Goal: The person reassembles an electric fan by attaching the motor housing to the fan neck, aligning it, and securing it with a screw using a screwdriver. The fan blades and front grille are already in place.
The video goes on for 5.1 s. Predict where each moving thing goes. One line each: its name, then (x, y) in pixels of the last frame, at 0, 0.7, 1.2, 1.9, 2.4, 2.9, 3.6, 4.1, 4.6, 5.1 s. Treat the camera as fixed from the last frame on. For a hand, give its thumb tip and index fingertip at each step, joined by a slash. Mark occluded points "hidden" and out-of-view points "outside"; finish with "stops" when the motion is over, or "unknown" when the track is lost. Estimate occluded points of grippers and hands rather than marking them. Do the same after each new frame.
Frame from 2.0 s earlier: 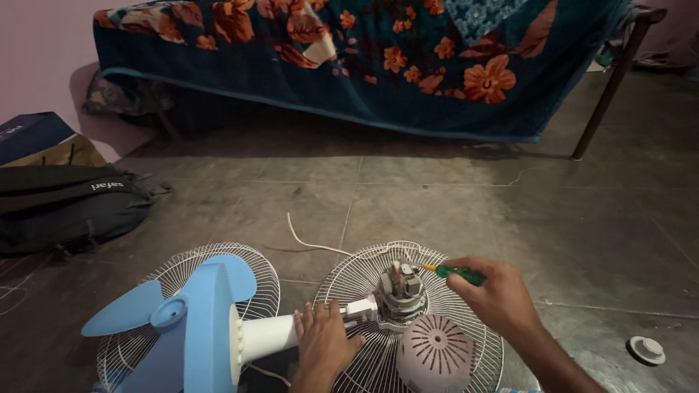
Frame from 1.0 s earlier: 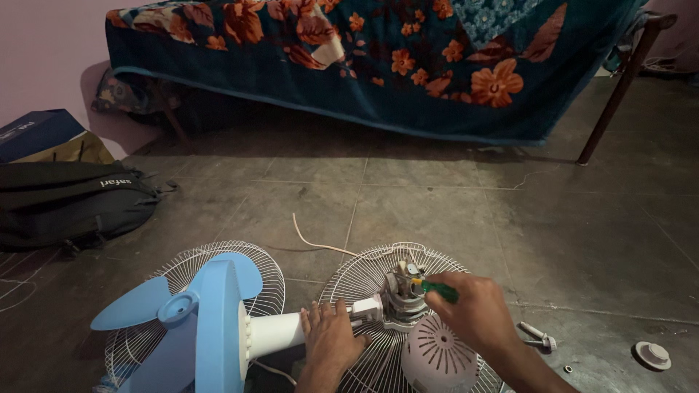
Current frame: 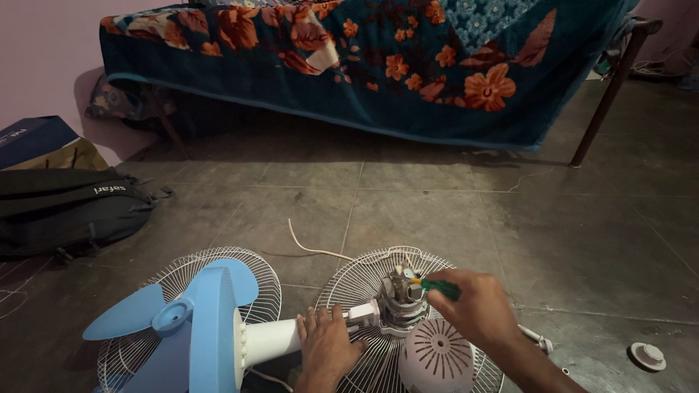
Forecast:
green-handled screwdriver: (427, 284) (409, 264) (422, 260) (414, 292) (416, 282) (430, 325) (422, 325) (464, 301) (459, 302) (451, 296)
right hand: (430, 293)/(425, 279) (412, 271)/(410, 260) (422, 267)/(419, 257) (418, 301)/(415, 279) (420, 291)/(417, 278) (433, 340)/(428, 317) (423, 345)/(417, 313) (473, 309)/(472, 300) (467, 311)/(467, 300) (459, 306)/(453, 295)

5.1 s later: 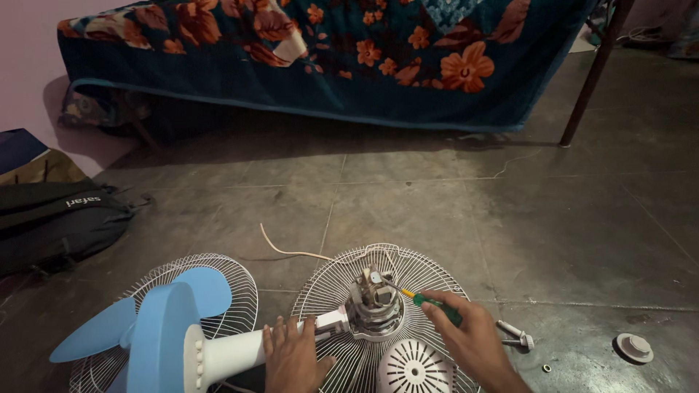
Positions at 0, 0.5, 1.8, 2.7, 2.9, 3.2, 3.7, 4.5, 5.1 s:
green-handled screwdriver: (419, 299) (424, 297) (436, 302) (435, 301) (437, 299) (435, 302) (446, 293) (597, 325) (573, 331)
left hand: (334, 361)/(306, 317) (337, 363)/(307, 317) (336, 361)/(307, 315) (336, 361)/(307, 317) (334, 362)/(306, 318) (336, 362)/(306, 318) (336, 361)/(307, 315) (336, 360)/(308, 315) (351, 345)/(319, 296)
right hand: (427, 309)/(423, 298) (435, 303)/(430, 293) (454, 305)/(443, 301) (458, 300)/(446, 305) (462, 298)/(444, 301) (458, 297)/(441, 301) (455, 297)/(454, 291) (597, 331)/(608, 335) (508, 333)/(524, 320)

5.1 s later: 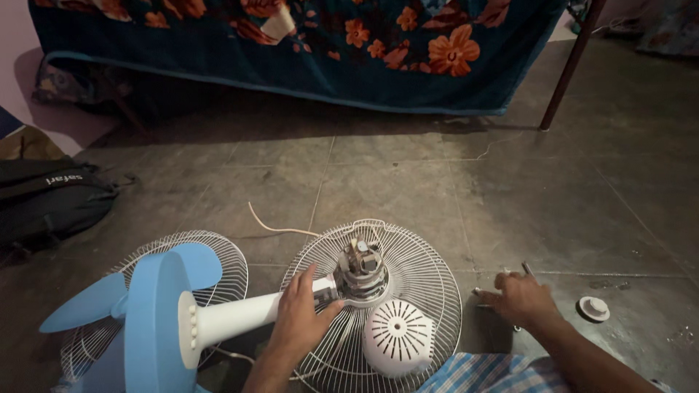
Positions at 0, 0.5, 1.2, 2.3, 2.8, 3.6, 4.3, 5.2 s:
small white plastic knob pin: (483, 294) (465, 256) (395, 246) (383, 247) (382, 250) (388, 246) stops
fan body with blue base, white neck and motor: (240, 317) (241, 311) (246, 310) (247, 306) stops
left hand: (341, 304)/(311, 260) (341, 297)/(313, 258) (351, 273)/(338, 253) (351, 272)/(341, 257) (355, 272)/(345, 253) stops
right hand: (487, 296)/(501, 284) (461, 260)/(466, 255) (401, 243)/(399, 239) (388, 245)/(384, 232) (390, 244)/(387, 236) (399, 240)/(395, 233) (400, 241)/(398, 235) (395, 241)/(391, 233)

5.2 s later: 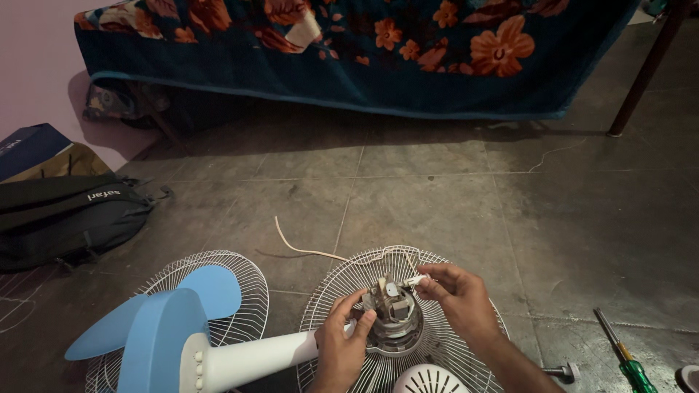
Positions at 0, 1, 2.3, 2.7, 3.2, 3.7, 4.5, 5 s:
small white plastic knob pin: (416, 279) (415, 282) (412, 282) (419, 278) (418, 282) (413, 281) (424, 281) (576, 230)
left hand: (374, 314)/(366, 291) (375, 315)/(360, 281) (375, 313)/(367, 286) (391, 309)/(369, 287) (429, 319)/(383, 275) (415, 306)/(388, 268) (421, 301)/(396, 268) (403, 296)/(377, 264)
right hand: (424, 281)/(420, 270) (428, 279)/(429, 265) (421, 279)/(417, 276) (417, 280)/(411, 281) (415, 283)/(407, 281) (424, 277)/(416, 274) (428, 268)/(429, 288) (565, 224)/(556, 229)

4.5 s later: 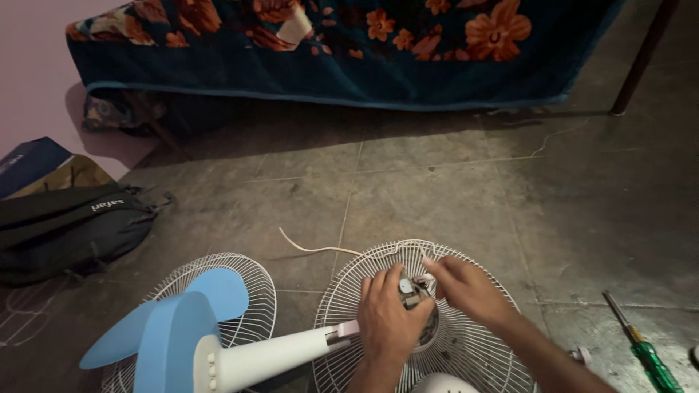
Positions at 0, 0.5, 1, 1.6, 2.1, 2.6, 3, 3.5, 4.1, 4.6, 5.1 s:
white vented motor housing: (444, 385) (444, 385) (444, 385) (444, 385) (444, 385) (444, 385) outside outside (450, 376) (441, 346) (399, 291)
small white plastic knob pin: (428, 277) (584, 216) (521, 306) (610, 307) (632, 322) (661, 342) stops
fan body with blue base, white neck and motor: (266, 357) (262, 358) (267, 366) (254, 366) (250, 375) (254, 366) (250, 373) (246, 376) (244, 373) (244, 373) (249, 368)
left hand: (426, 298)/(399, 266) (408, 294)/(380, 263) (421, 333)/(356, 269) (293, 354)/(275, 324) (306, 345)/(304, 340) (312, 357)/(295, 326) (328, 354)/(314, 323) (349, 342)/(335, 341) (397, 377)/(390, 338) outside/(414, 344) (394, 349)/(352, 333)
right hand: (431, 264)/(434, 284) (569, 211)/(560, 216) (507, 308)/(505, 302) (610, 311)/(606, 298) (642, 324)/(674, 322) outside/(531, 341) outside outside/(483, 368) (519, 348)/(493, 324) (465, 325)/(481, 284) (437, 321)/(395, 228)

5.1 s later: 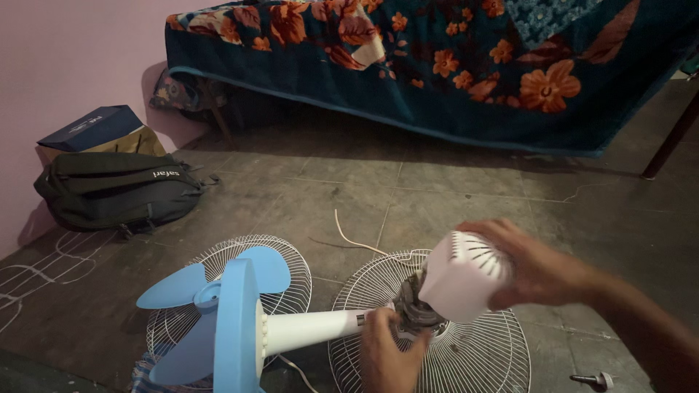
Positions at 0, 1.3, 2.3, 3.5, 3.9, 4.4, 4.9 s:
white vented motor housing: (463, 276) (409, 298) (416, 295) (428, 303) (427, 297) stops
left hand: (433, 336)/(394, 317) (376, 312)/(370, 305) (416, 324)/(384, 273) (413, 326)/(393, 276) (416, 331)/(391, 278) (410, 336)/(389, 281) (409, 341)/(395, 279)
right hand: (485, 311)/(455, 231) (452, 318)/(400, 264) (444, 317)/(406, 248) (433, 335)/(426, 266) (440, 329)/(426, 274) (473, 329)/(464, 276) (518, 344)/(524, 311)

